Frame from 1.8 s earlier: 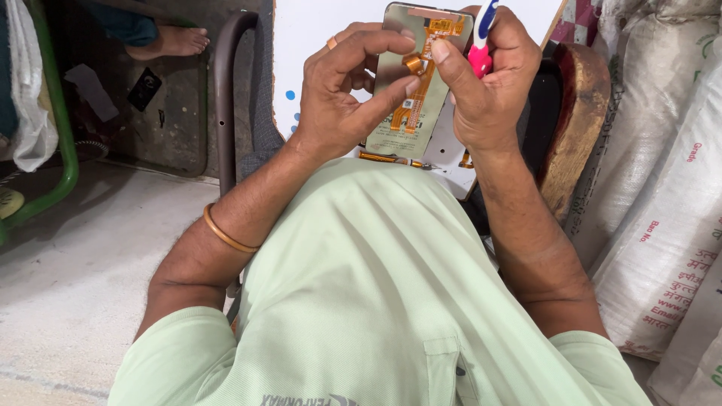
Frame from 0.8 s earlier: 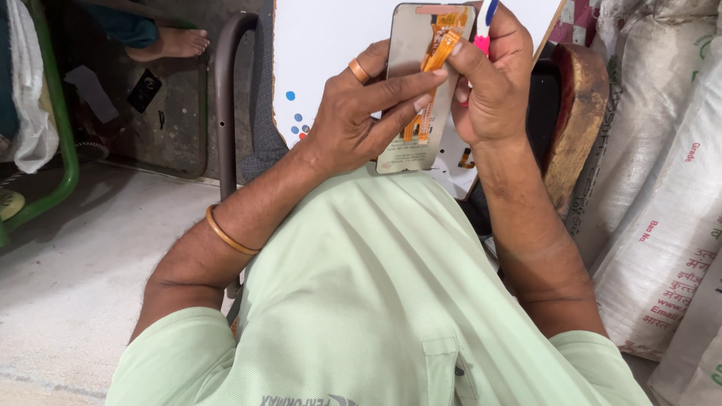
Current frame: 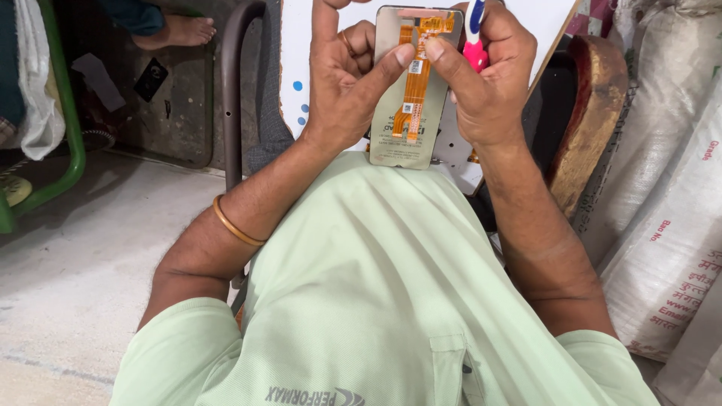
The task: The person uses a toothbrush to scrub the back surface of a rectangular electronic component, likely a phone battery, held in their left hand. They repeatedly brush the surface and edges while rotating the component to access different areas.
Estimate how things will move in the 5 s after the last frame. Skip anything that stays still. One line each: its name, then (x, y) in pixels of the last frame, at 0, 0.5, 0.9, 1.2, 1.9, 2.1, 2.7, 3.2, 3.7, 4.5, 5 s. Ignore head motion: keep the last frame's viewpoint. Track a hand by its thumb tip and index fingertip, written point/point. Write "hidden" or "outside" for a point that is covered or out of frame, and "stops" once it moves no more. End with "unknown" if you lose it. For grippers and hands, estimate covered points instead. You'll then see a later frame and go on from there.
pink, blue and white toothbrush: (475, 43) (467, 46) (466, 45) (467, 45) (466, 50) (462, 44) (483, 35) (493, 38) (493, 38) (479, 54) (469, 49)
left hand: (405, 53)/outside (395, 39)/(398, 21) (390, 33)/(398, 20) (394, 35)/(402, 10) (408, 37)/(411, 36) (402, 31)/(413, 24) (422, 58)/(414, 22) (428, 67)/(425, 20) (425, 66)/(424, 18) (424, 61)/(421, 18) (423, 67)/(424, 24)
right hand: (433, 46)/(443, 44) (426, 51)/(437, 45) (429, 52)/(434, 30) (429, 52)/(434, 34) (425, 55)/(427, 38) (428, 53)/(432, 42) (454, 36)/(451, 20) (459, 32)/(460, 28) (461, 35)/(460, 30) (449, 34)/(459, 27) (452, 42)/(465, 32)

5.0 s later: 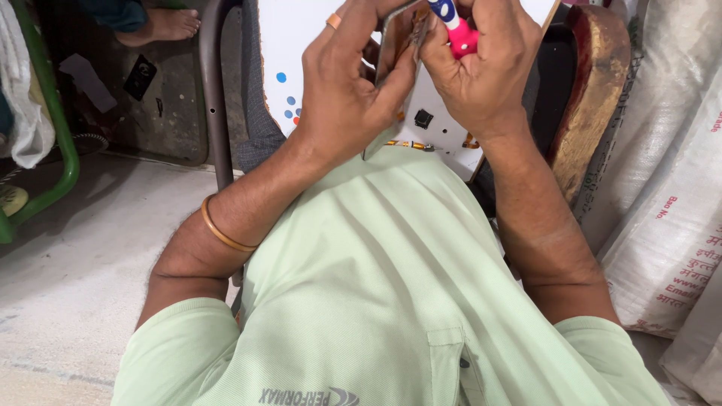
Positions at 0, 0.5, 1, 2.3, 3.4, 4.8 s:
phone display panel with orange flex cables: (395, 74) (397, 80) (396, 80) (391, 73) (400, 92) (405, 85)
pink, blue and white toothbrush: (456, 27) (487, 13) (494, 32) (542, 24) (487, 21) (479, 18)
left hand: (408, 49)/(404, 2) (406, 48)/(395, 6) (405, 52)/(393, 13) (396, 47)/(381, 13) (420, 64)/(421, 31) (412, 41)/(418, 25)
right hand: (437, 21)/(451, 9) (454, 5)/(458, 11) outside/(470, 7) outside/(547, 10) (438, 26)/(443, 6) (438, 20)/(442, 6)

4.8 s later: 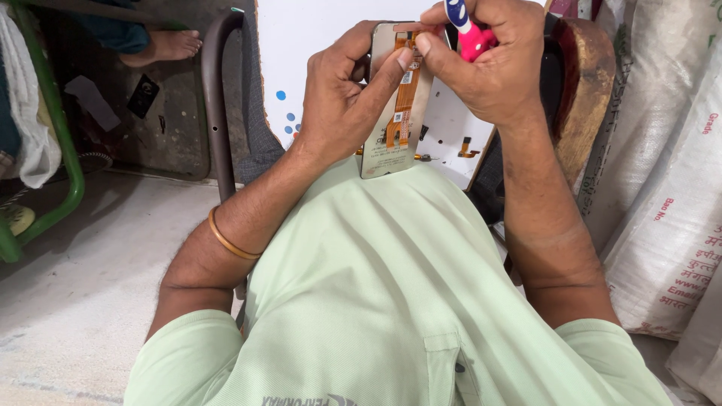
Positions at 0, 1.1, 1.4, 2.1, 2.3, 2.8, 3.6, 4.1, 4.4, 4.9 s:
phone display panel with orange flex cables: (399, 98) (389, 99) (389, 99) (387, 89) (387, 88) (387, 90) (386, 92) (387, 91) (388, 89) (391, 78)
pink, blue and white toothbrush: (468, 33) (474, 25) (472, 28) (442, 42) (456, 38) (445, 50) (445, 50) (437, 55) (449, 60) (453, 51)
left hand: (404, 56)/(410, 41) (386, 44)/(401, 35) (383, 43)/(399, 34) (397, 50)/(393, 26) (397, 46)/(394, 25) (396, 46)/(392, 27) (395, 47)/(389, 27) (395, 51)/(388, 23) (399, 57)/(388, 28) (406, 56)/(398, 35)
right hand: (428, 36)/(432, 23) (438, 28)/(436, 16) (433, 23)/(437, 17) (413, 33)/(414, 12) (414, 26)/(422, 8) (413, 41)/(412, 29) (412, 44)/(411, 28) (404, 48)/(409, 15) (409, 51)/(421, 34) (425, 34)/(435, 11)

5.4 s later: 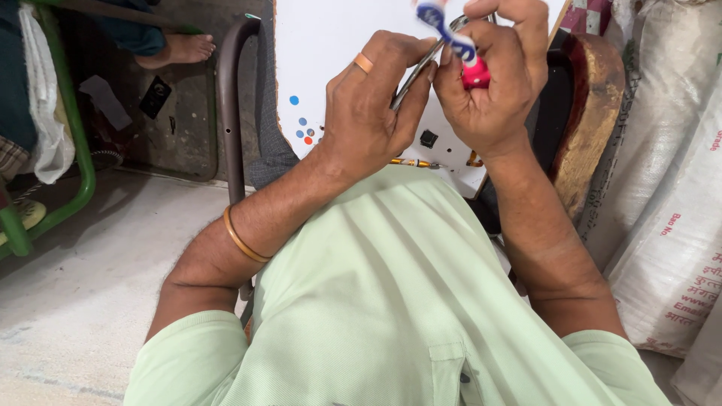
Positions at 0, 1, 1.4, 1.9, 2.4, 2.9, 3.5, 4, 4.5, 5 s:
phone display panel with orange flex cables: (413, 81) (407, 80) (411, 79) (402, 88) (401, 91) (401, 93) (407, 79) (412, 85) (404, 83) (398, 88)
pink, blue and white toothbrush: (470, 61) (464, 58) (464, 59) (509, 38) (462, 63) (479, 56) (474, 65) (468, 62) (467, 65) (485, 52)
left hand: (426, 67)/(430, 44) (421, 64)/(418, 44) (424, 60)/(421, 47) (410, 58)/(407, 28) (420, 56)/(409, 30) (413, 60)/(406, 37) (425, 63)/(422, 45) (424, 68)/(427, 50) (418, 58)/(408, 36) (409, 56)/(402, 34)
right hand: (444, 41)/(459, 35) (440, 40)/(453, 26) (445, 45)/(453, 35) (476, 25)/(477, 41) (429, 43)/(439, 28) (445, 39)/(447, 31) (443, 43)/(453, 35) (442, 48)/(461, 45) (441, 53)/(455, 52) (435, 45)/(452, 52)

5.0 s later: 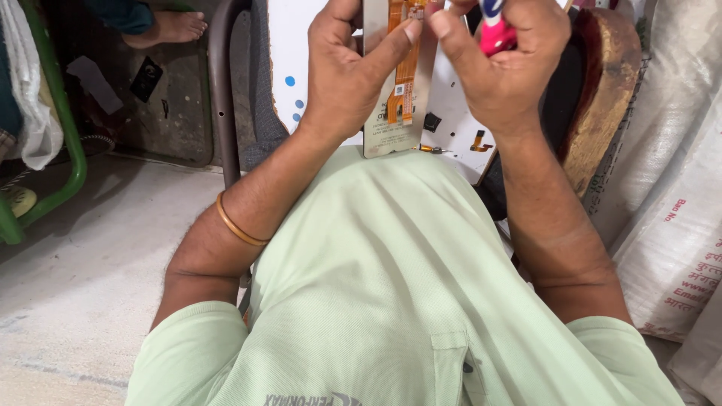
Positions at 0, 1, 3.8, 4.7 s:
phone display panel with orange flex cables: (399, 65) (402, 64) (407, 69) (416, 95)
pink, blue and white toothbrush: (494, 25) (476, 35) hidden (489, 24)
left hand: (411, 30)/(404, 6) (426, 33)/(424, 8) (413, 40)/(415, 22) (403, 30)/(411, 25)

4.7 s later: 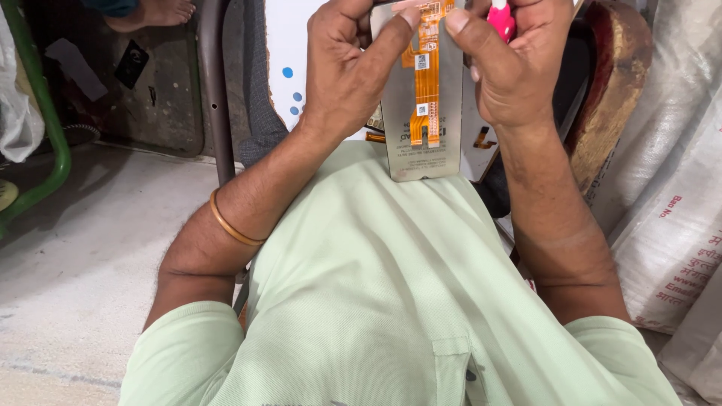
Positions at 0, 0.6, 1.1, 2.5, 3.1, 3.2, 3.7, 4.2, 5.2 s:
phone display panel with orange flex cables: (421, 88) (430, 88) (398, 71) (364, 62) (419, 74) (420, 77) (417, 84) (419, 77) (415, 76)
pink, blue and white toothbrush: (500, 14) (503, 15) (514, 12) (505, 32) (481, 45) (482, 46) (478, 47) (501, 26) (492, 21)
left hand: (408, 18)/(417, 13) (435, 55)/(427, 2) (404, 40)/(395, 25) (373, 37)/(363, 23) (415, 46)/(412, 12) (411, 39)/(413, 21) (401, 31)/(415, 10) (404, 36)/(397, 49) (409, 28)/(414, 21)
right hand: (456, 16)/(467, 20) (457, 9)/(470, 4) outside/(487, 8) outside outside/(478, 44) outside/(480, 48) (480, 2)/(465, 39) (472, 10)/(470, 49) (462, 12)/(456, 25)

